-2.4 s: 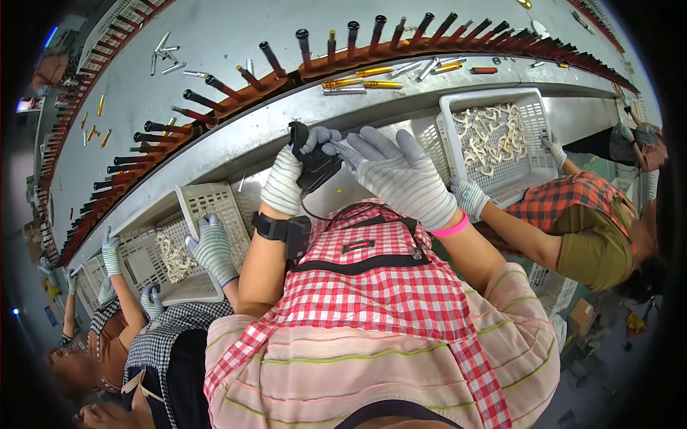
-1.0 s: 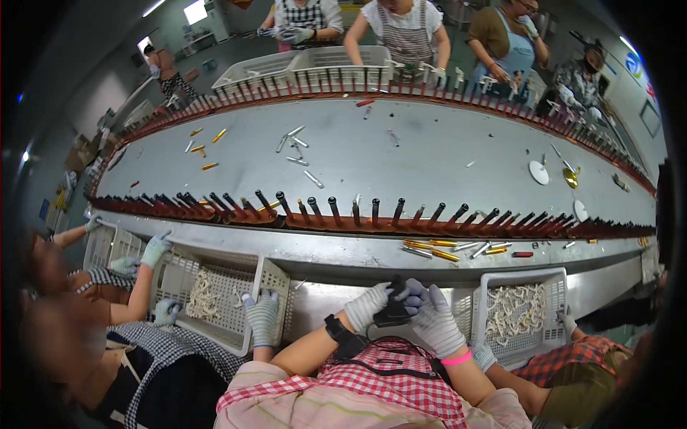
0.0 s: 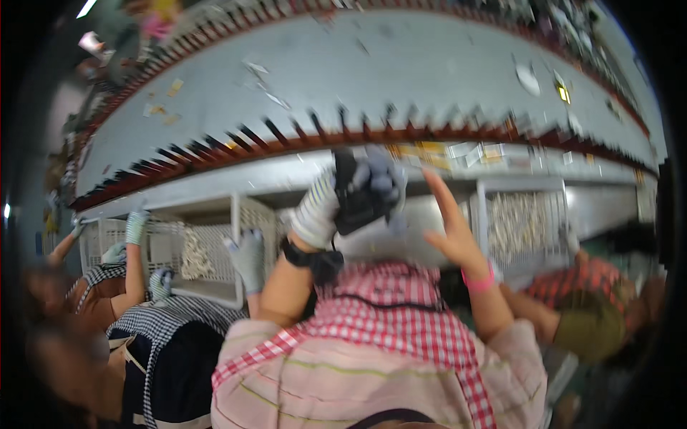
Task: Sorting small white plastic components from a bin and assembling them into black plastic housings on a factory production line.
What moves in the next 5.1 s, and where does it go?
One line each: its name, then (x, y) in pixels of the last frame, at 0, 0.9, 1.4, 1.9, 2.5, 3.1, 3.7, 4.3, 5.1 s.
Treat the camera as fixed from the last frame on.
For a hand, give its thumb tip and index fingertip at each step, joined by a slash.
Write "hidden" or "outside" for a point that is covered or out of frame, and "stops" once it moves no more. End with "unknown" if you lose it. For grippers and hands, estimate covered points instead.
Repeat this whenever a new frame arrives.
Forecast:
black strap-on device with cable: (361, 204) (392, 203) (398, 203) (421, 214) (415, 217) (411, 209) (408, 215) (410, 207) (377, 200)
striped work glove: (378, 177) (417, 252) (427, 255) stops
left hand: (354, 160)/(367, 178) (371, 169)/(404, 173) (384, 183)/(409, 173) (420, 211)/(422, 188) (417, 219)/(415, 198) (411, 226)/(416, 196) (415, 226)/(414, 202) (411, 204)/(408, 190) (377, 187)/(380, 177)
right hand: (423, 234)/(431, 177) (397, 260)/(395, 256) (418, 270)/(414, 261) (434, 205)/(435, 194) (425, 204)/(422, 177) (427, 206)/(423, 188) (420, 209)/(427, 215) (422, 179)/(423, 203) (492, 182)/(490, 200)

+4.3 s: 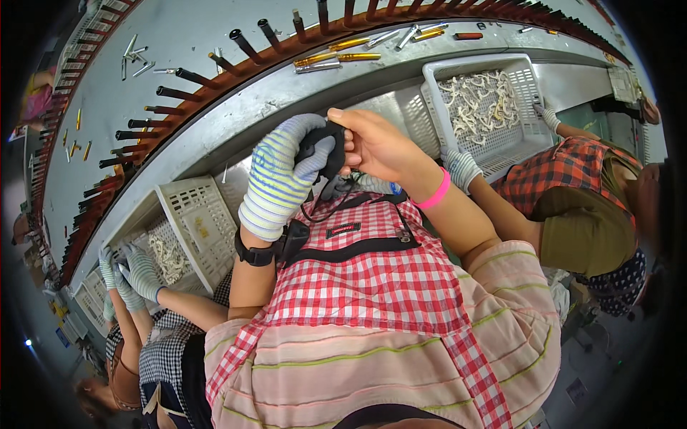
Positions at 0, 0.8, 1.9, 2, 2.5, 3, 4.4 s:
black strap-on device with cable: (327, 150) (282, 157) (302, 139) (311, 143) (320, 140) (322, 140) (338, 146)
left hand: (327, 147)/(318, 127) (273, 144)/(273, 129) (277, 123)/(277, 103) (289, 127)/(285, 106) (307, 145)/(279, 101) (319, 146)/(298, 109) (320, 154)/(319, 151)
right hand: (332, 107)/(343, 138) (439, 80)/(442, 105) (330, 155)/(325, 111) (321, 164)/(314, 121) (338, 147)/(331, 114) (361, 96)/(352, 116) (346, 159)/(342, 126)

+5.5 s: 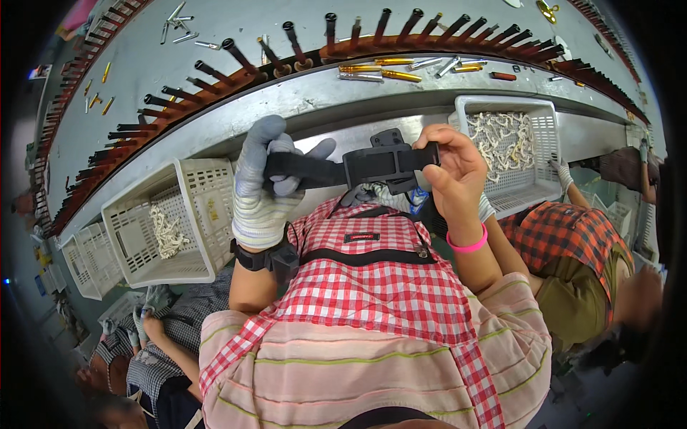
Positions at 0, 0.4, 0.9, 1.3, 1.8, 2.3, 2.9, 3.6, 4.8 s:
black strap-on device with cable: (381, 165) (379, 164) (379, 169) (365, 170) (348, 179) (346, 182) (345, 184) (374, 169) (363, 185)
left hand: (253, 143)/(274, 123) (244, 137)/(269, 110) (362, 205)/(353, 135) (359, 197)/(347, 155) (362, 202)/(348, 160) (361, 204)/(349, 161) (359, 205)/(343, 162) (323, 190)/(309, 142) (356, 200)/(358, 180)
right hand: (422, 172)/(433, 135) (416, 178)/(427, 139) (409, 190)/(425, 150) (404, 172)/(394, 159) (371, 190)/(366, 172) (371, 189)/(367, 175) (379, 198)/(369, 179) (390, 182)/(382, 153) (374, 190)/(371, 177)

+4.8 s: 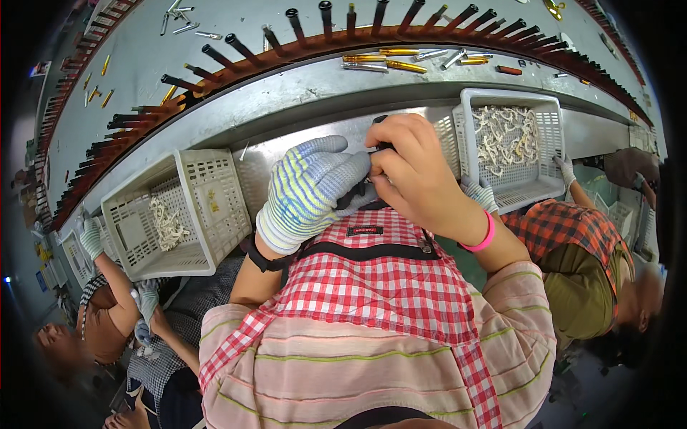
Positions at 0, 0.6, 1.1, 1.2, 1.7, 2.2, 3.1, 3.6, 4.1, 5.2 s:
black strap-on device with cable: (370, 172) (360, 183) (351, 190) (352, 188) (359, 184) (354, 184) (385, 175) (388, 157) (387, 157) (395, 162)
left hand: (363, 188)/(366, 166) (370, 202)/(365, 164) (367, 210)/(357, 175) (370, 208)/(359, 177) (368, 203)/(352, 167) (370, 202)/(358, 166) (370, 204)/(362, 173) (363, 186)/(356, 151) (327, 178)/(331, 141) (363, 170)/(366, 152)
right hand: (381, 178)/(379, 163) (391, 189)/(381, 165) (391, 206)/(382, 190) (390, 207)/(383, 192) (383, 182)/(387, 177) (383, 184)/(374, 177) (394, 169)/(395, 154) (396, 173)/(406, 101) (396, 177)/(396, 119) (392, 184)/(390, 127)

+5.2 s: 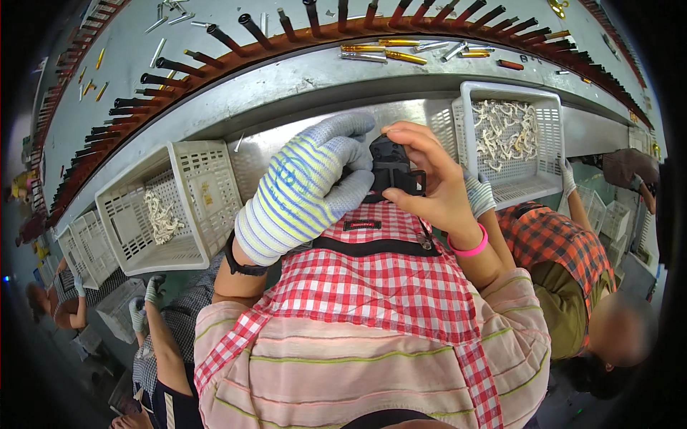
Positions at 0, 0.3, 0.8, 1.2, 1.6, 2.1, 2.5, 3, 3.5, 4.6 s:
black strap-on device with cable: (392, 174) (384, 179) (386, 184) (387, 179) (389, 179) (390, 188) (390, 196) (386, 188) (399, 195) (391, 173)
left hand: (357, 180)/(361, 163) (357, 186)/(360, 145) (342, 193)/(353, 178) (337, 172)/(343, 160) (345, 201)/(356, 155) (343, 207)/(354, 185) (348, 202)/(344, 194) (336, 195)/(341, 178) (357, 203)/(368, 186) (356, 187)/(371, 160)
right hand: (387, 194)/(388, 137) (389, 196)/(392, 140) (394, 201)/(397, 142) (392, 196)/(396, 143) (400, 187)/(403, 140) (396, 193)/(401, 152) (404, 195)/(401, 155) (418, 171)/(397, 147) (398, 214)/(410, 160) (394, 174)/(399, 140)

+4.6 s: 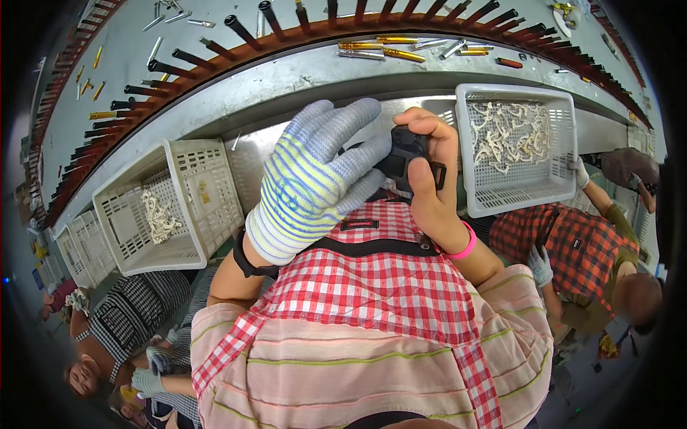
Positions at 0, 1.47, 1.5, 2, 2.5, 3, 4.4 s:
black strap-on device with cable: (404, 159) (397, 103) (397, 105) (395, 106) (397, 105) (403, 105) (394, 128)
left hand: (365, 175)/(382, 144) (377, 130)/(384, 91) (376, 131)/(382, 92) (368, 93)/(364, 67) (376, 111)/(385, 76) (380, 108)/(381, 76) (389, 126)/(398, 108)
right hand: (407, 160)/(411, 125) (426, 74)/(402, 70) (425, 75)/(401, 71) (406, 86)/(400, 73) (388, 98)/(395, 72) (392, 114)/(394, 76) (427, 52)/(414, 57)

